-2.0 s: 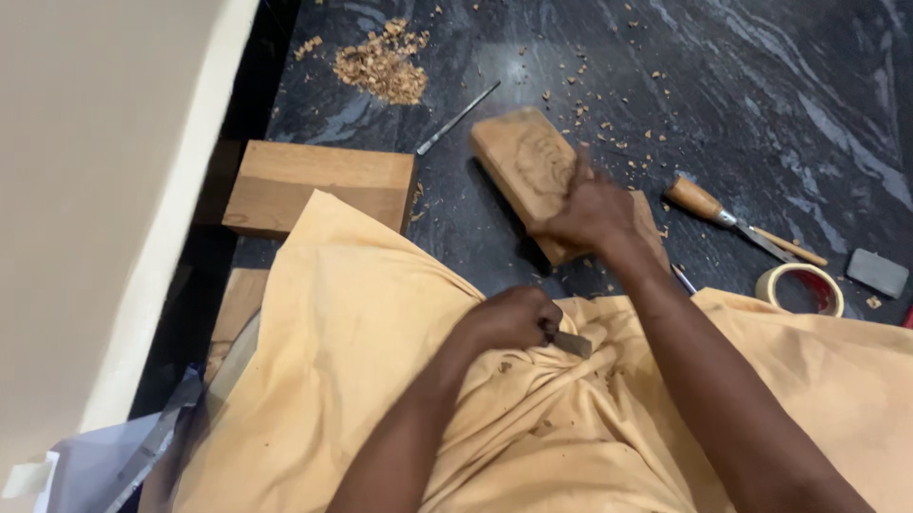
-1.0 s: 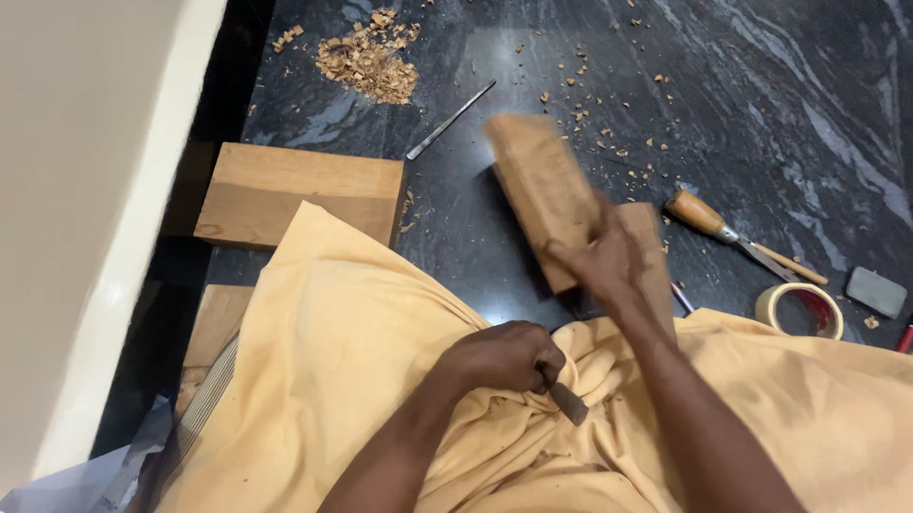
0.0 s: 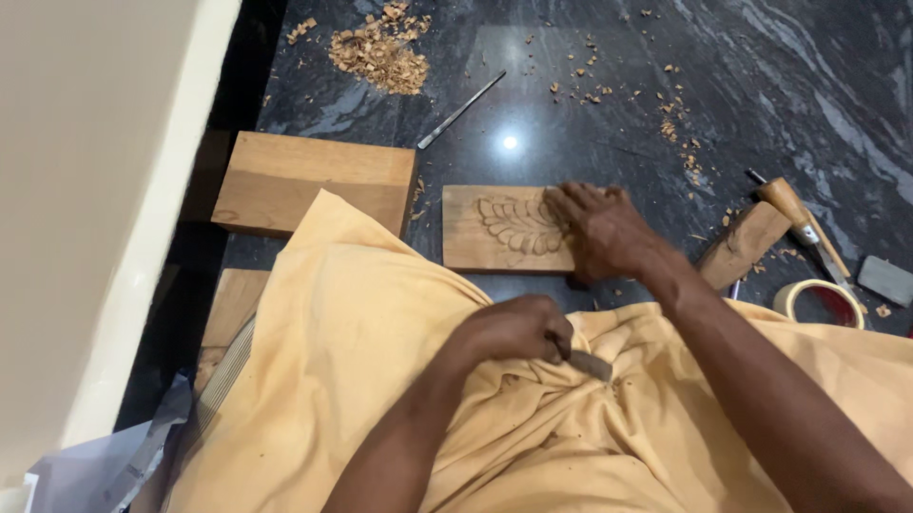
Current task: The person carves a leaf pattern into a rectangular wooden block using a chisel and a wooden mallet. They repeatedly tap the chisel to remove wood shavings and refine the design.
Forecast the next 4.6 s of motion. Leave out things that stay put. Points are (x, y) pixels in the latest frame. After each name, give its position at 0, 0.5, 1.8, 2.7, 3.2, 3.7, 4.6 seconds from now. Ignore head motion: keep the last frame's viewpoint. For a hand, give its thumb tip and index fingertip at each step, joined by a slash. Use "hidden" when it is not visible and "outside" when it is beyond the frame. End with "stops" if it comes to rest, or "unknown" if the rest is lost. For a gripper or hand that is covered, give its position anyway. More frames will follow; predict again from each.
small chisel with dark wooden handle: (571, 356) (431, 186) (451, 132) (457, 148) (455, 147) (465, 165) (474, 154)
wooden club mallet: (740, 249) (740, 249) (740, 249) (729, 246) (728, 243) (714, 232) (722, 227)
left hand: (557, 361)/(563, 353) (447, 197)/(450, 191) (465, 145)/(463, 135) (469, 160)/(469, 152) (466, 157)/(466, 151) (475, 178)/(475, 170) (483, 170)/(484, 162)
right hand: (566, 252)/(547, 188) (561, 277)/(563, 180) (540, 282)/(567, 207) (685, 258)/(754, 249) (690, 258)/(756, 246) (698, 232)/(692, 240) (691, 233)/(698, 240)

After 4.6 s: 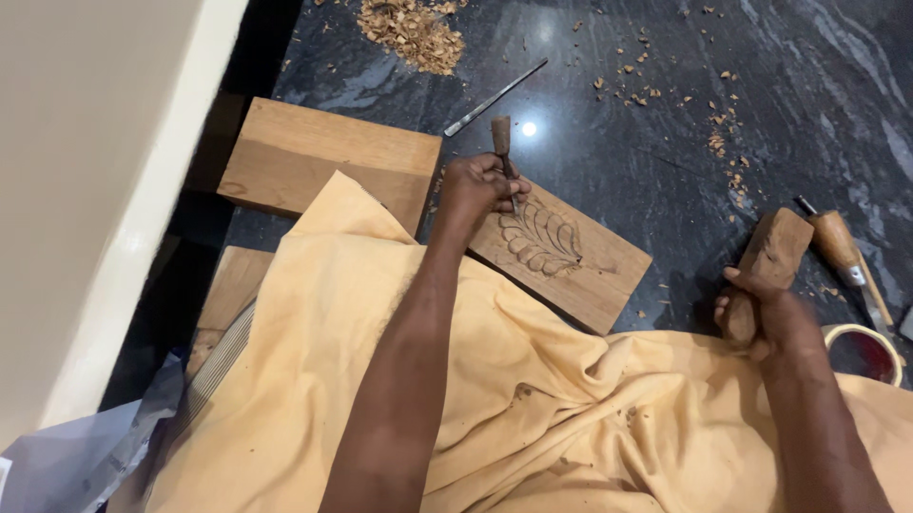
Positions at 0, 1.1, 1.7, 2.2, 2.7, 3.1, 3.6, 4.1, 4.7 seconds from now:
small chisel with dark wooden handle: (506, 165) (529, 173) (530, 173) (531, 173) (534, 176) (516, 170) (519, 173) (521, 183) (488, 182)
wooden club mallet: (766, 274) (757, 254) (703, 75) (614, 120) (608, 118) (648, 104) (607, 66) (604, 59) (637, 88)
left hand: (514, 183)/(517, 175) (528, 193)/(533, 188) (529, 193)/(533, 190) (527, 195)/(535, 193) (527, 200)/(534, 200) (518, 187)/(524, 184) (522, 192)/(526, 188) (519, 203)/(525, 200) (498, 196)/(499, 188)
right hand: (729, 274)/(736, 282) (715, 271)/(732, 267) (657, 126)/(717, 53) (651, 176)/(641, 94) (627, 156)/(634, 92) (645, 178)/(678, 92) (616, 91)/(634, 39) (609, 125)/(634, 43) (637, 162)/(676, 77)

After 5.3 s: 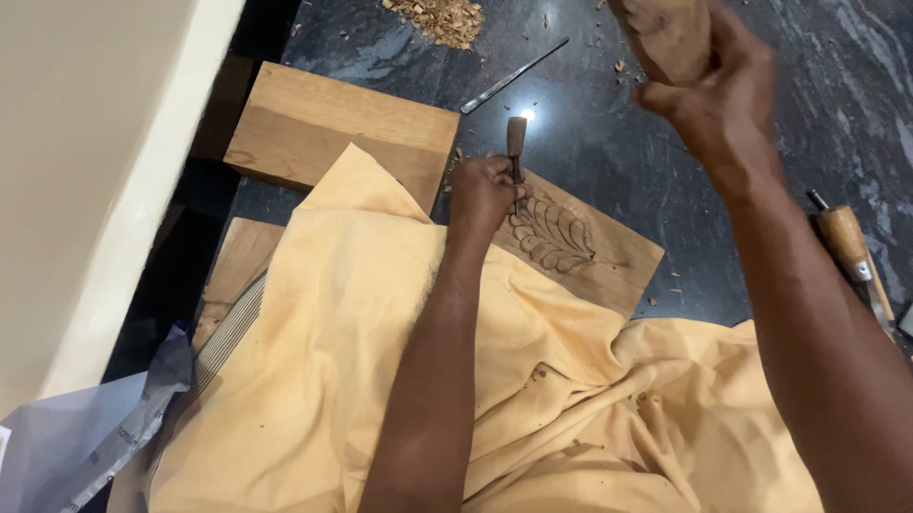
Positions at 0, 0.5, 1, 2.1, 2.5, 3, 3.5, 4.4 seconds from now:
wooden club mallet: (671, 31) (586, 85) (644, 70) (565, 101) (583, 45) (590, 60) (658, 31) (576, 83)
right hand: (636, 94)/(687, 7) (624, 134)/(614, 58) (652, 141)/(683, 56) (613, 136)/(589, 66) (599, 110)/(619, 31) (612, 123)/(627, 37) (652, 94)/(682, 11) (612, 128)/(599, 53)

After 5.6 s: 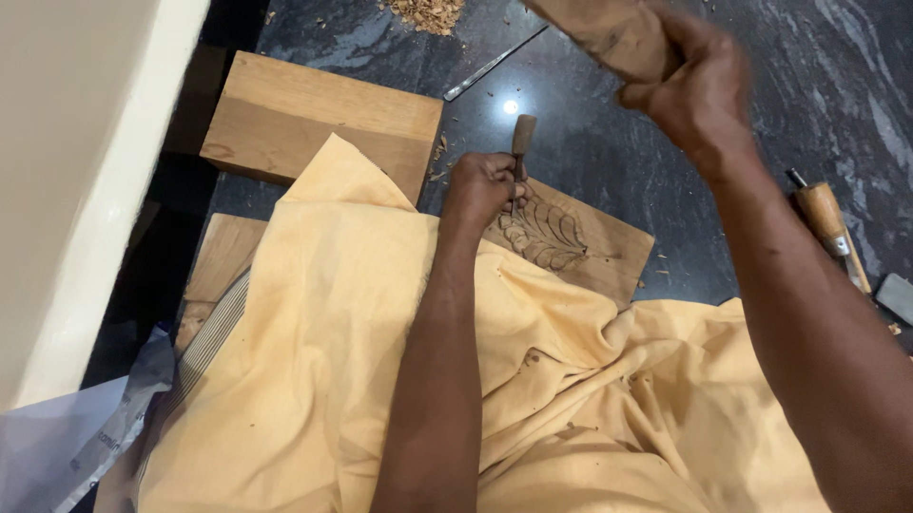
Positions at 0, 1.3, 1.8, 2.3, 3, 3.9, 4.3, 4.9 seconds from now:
small chisel with dark wooden handle: (518, 165) (521, 169) (526, 171) (525, 170) (545, 171) (549, 175) (536, 161) (535, 172)
wooden club mallet: (616, 31) (642, 42) (606, 63) (633, 47) (638, 82) (622, 119) (657, 86) (612, 88)
left hand: (525, 185)/(527, 178) (524, 187)/(528, 179) (522, 185)/(532, 184) (530, 189)/(535, 179) (544, 194)/(548, 188) (539, 198)/(551, 192) (534, 184)/(542, 178) (530, 189)/(540, 190)
right hand: (618, 95)/(644, 10) (641, 108)/(675, 23) (619, 131)/(641, 49) (643, 113)/(668, 26) (642, 147)/(670, 69) (646, 173)/(656, 101) (652, 152)/(692, 78) (629, 154)/(651, 77)

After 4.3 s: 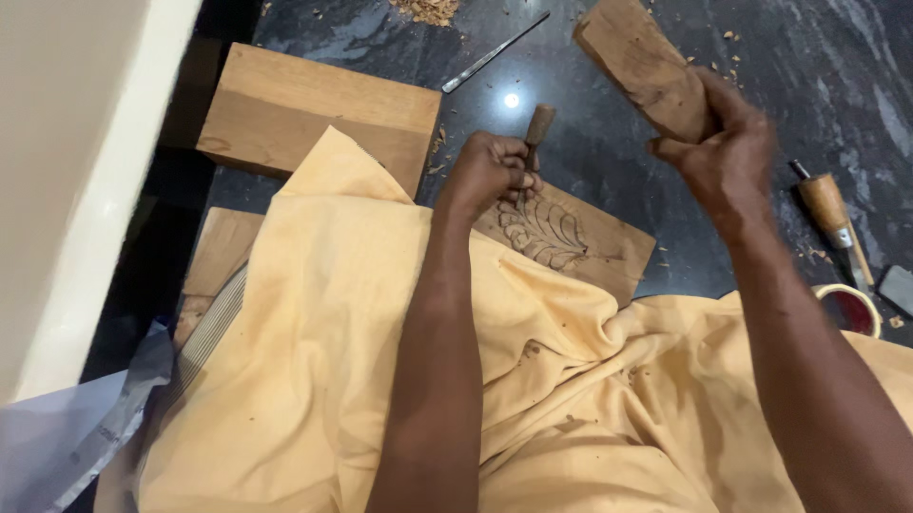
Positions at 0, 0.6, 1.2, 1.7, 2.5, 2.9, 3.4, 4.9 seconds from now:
small chisel with dark wooden handle: (531, 155) (530, 167) (502, 159) (511, 162) (516, 168) (500, 164) (504, 163) (514, 172)
wooden club mallet: (652, 78) (606, 80) (632, 65) (612, 63) (587, 104) (605, 77) (562, 54) (561, 97)
left hand: (530, 179)/(537, 173) (526, 184)/(536, 185) (511, 175)/(514, 169) (520, 180)/(520, 173) (511, 179)/(522, 178) (512, 181)/(510, 175) (512, 183)/(511, 174) (515, 189)/(521, 182)
right hand: (648, 145)/(687, 69) (624, 147)/(645, 68) (636, 140)/(671, 56) (621, 136)/(650, 49) (619, 152)/(624, 79) (626, 138)/(645, 57) (592, 107)/(594, 28) (616, 124)/(590, 68)

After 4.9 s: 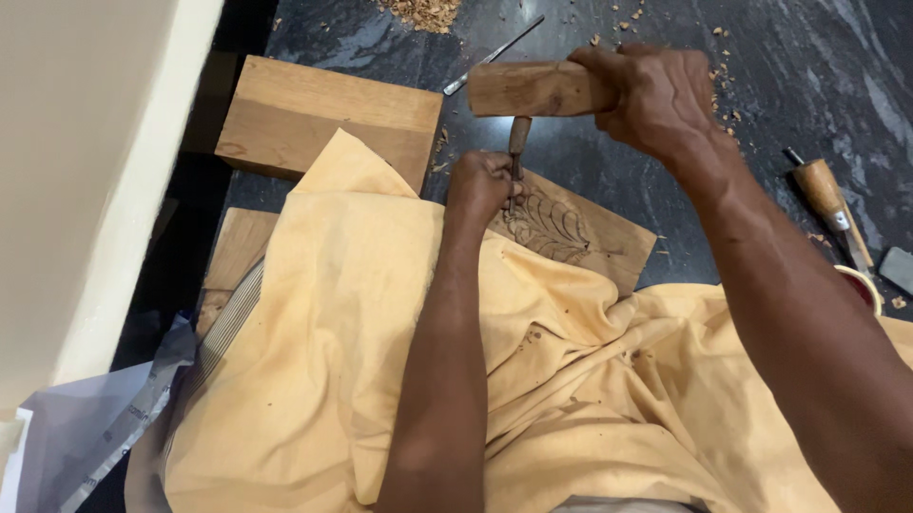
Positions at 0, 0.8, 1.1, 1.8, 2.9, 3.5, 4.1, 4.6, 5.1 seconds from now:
wooden block with carved leaf pattern: (559, 229) (559, 229) (559, 229) (550, 226) (576, 200) (579, 201) (582, 200) (585, 200) (594, 197)
small chisel with dark wooden handle: (515, 164) (497, 150) (530, 178) (427, 154) (507, 130) (513, 139) (520, 141) (530, 153) (538, 176)
wooden club mallet: (556, 88) (650, 86) (683, 193) (562, 199) (647, 164) (649, 164) (651, 164) (653, 162) (617, 178)
left hand: (516, 180)/(523, 173) (514, 168)/(514, 156) (519, 185)/(529, 178) (461, 158)/(456, 147) (527, 152)/(527, 144) (530, 159)/(533, 151) (534, 163)/(537, 153) (540, 167)/(546, 158) (538, 175)/(547, 169)
right hand: (611, 112)/(583, 59) (640, 163)/(679, 96) (665, 250)/(708, 201) (553, 253)/(602, 216) (611, 212)/(641, 196) (613, 210)/(644, 192) (614, 213)/(646, 196) (622, 215)/(658, 191) (622, 226)/(654, 155)

